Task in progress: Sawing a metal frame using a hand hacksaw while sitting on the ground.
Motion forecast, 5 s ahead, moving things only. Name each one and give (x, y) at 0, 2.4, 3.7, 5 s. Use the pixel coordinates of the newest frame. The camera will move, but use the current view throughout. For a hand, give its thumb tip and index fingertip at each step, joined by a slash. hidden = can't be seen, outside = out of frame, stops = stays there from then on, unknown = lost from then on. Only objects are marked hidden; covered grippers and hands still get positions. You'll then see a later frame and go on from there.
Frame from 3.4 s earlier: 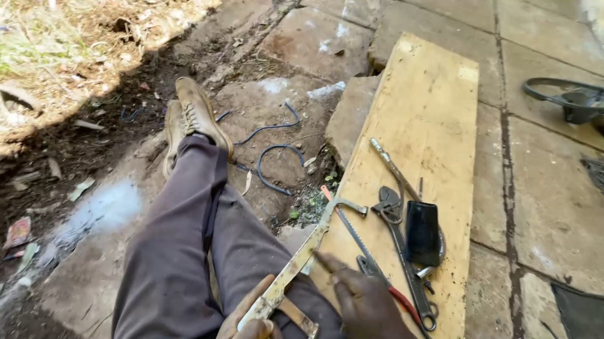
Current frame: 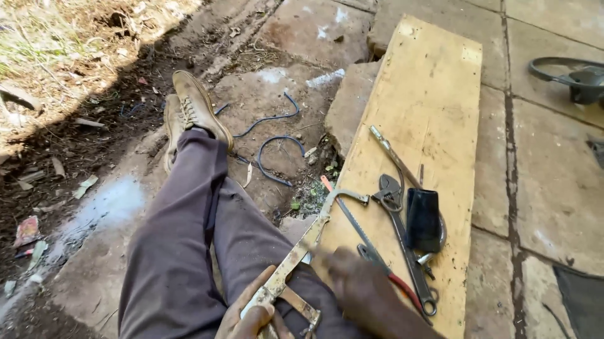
worn metal hacksaw frame: (295, 257) (300, 276) (292, 262) (335, 245)
dark greenish hacksaw blade: (322, 254) (319, 270) (303, 298) (343, 250)
left hand: (263, 319)/(270, 277) outside (250, 310)/(260, 314) outside/(271, 332)
right hand: (333, 283)/(309, 258) (329, 273)/(317, 279) (313, 311)/(301, 296) (332, 264)/(320, 267)

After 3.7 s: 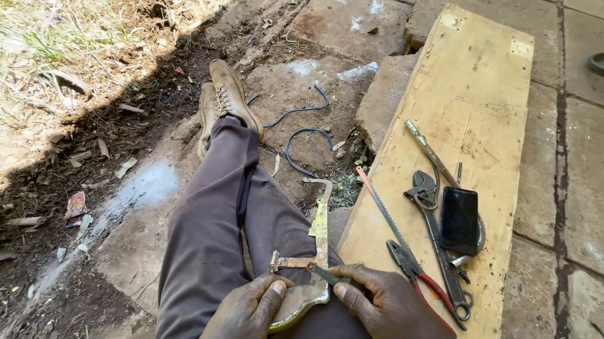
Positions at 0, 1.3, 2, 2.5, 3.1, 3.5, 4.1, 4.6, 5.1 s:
worn metal hacksaw frame: (321, 245) (365, 232) (353, 221) (346, 224) (321, 241) (306, 248) stops
dark greenish hacksaw blade: (332, 280) (373, 236) hidden hidden (334, 249) (323, 253) (466, 233) (448, 216) (402, 209)
left hand: (280, 287)/(289, 292) (320, 323)/(298, 311) (294, 323)/(293, 313) (286, 313)/(296, 308) (283, 306)/(286, 312) (283, 318)/(282, 330) (289, 318)/(279, 335) (293, 326)/(279, 306) (297, 333)/(283, 310)
right hand: (343, 292)/(330, 277) (362, 249)/(349, 251) (355, 263)/(348, 271) (349, 274)/(343, 275) (321, 269)/(317, 264) (311, 278)/(311, 261) (510, 183)/(459, 167) (476, 173)/(441, 158) (385, 226)/(360, 225)

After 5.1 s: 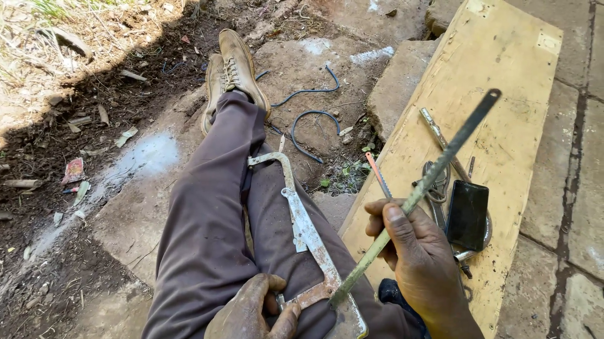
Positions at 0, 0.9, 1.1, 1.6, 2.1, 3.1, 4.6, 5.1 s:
worn metal hacksaw frame: (309, 234) (307, 237) (307, 238) (310, 231) (295, 226) (295, 236) (297, 231) (289, 233)
dark greenish hacksaw blade: (415, 198) (431, 191) (387, 203) (343, 213) (301, 223) hidden (335, 240) (326, 243)
left hand: (294, 314)/(281, 290) (293, 299)/(276, 290) (282, 272)/(268, 247) (294, 241)/(298, 244) (233, 168)/(286, 177) (231, 181)/(285, 180) (247, 160)/(267, 173) (236, 164)/(257, 179)
right hand: (395, 214)/(369, 211) (427, 198)/(392, 191) (385, 220)/(362, 208) (324, 259)/(312, 243) (321, 257)/(311, 242) (329, 290)/(322, 282) (350, 276)/(332, 268) (337, 280)/(325, 270)

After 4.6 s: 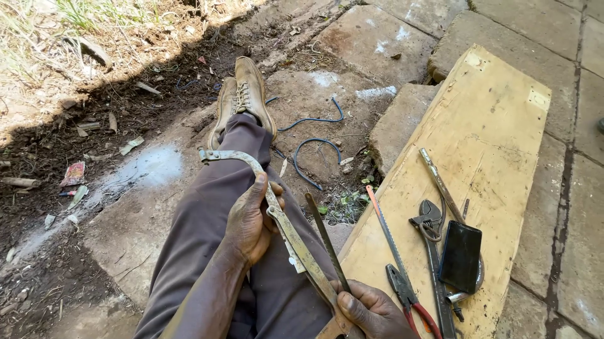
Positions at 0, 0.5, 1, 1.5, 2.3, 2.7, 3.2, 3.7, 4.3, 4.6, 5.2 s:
dark greenish hacksaw blade: (335, 262) (327, 264) (321, 268) (330, 272) (331, 270) stops
left hand: (259, 177)/(276, 190) (249, 180)/(266, 195) (256, 182)/(268, 193) (284, 197)/(276, 197) stops
right hand: (348, 300)/(330, 290) (336, 302)/(323, 291) (333, 302)/(319, 290) (332, 303)/(321, 290) (333, 300)/(323, 285) stops

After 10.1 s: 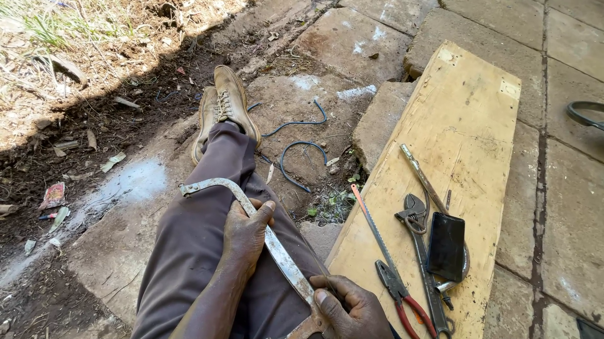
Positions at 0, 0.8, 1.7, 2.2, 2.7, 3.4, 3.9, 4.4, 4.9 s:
dark greenish hacksaw blade: (322, 269) (324, 268) (323, 268) (323, 269) (321, 270) (302, 276) (308, 276) (310, 278) (312, 279)
right hand: (323, 297)/(314, 285) (324, 297)/(315, 284) (324, 295)/(315, 284) (330, 298)/(315, 285) (328, 297)/(314, 285) (294, 328)/(307, 281) (326, 290)/(311, 283) (311, 305)/(308, 284) (313, 304)/(309, 284)

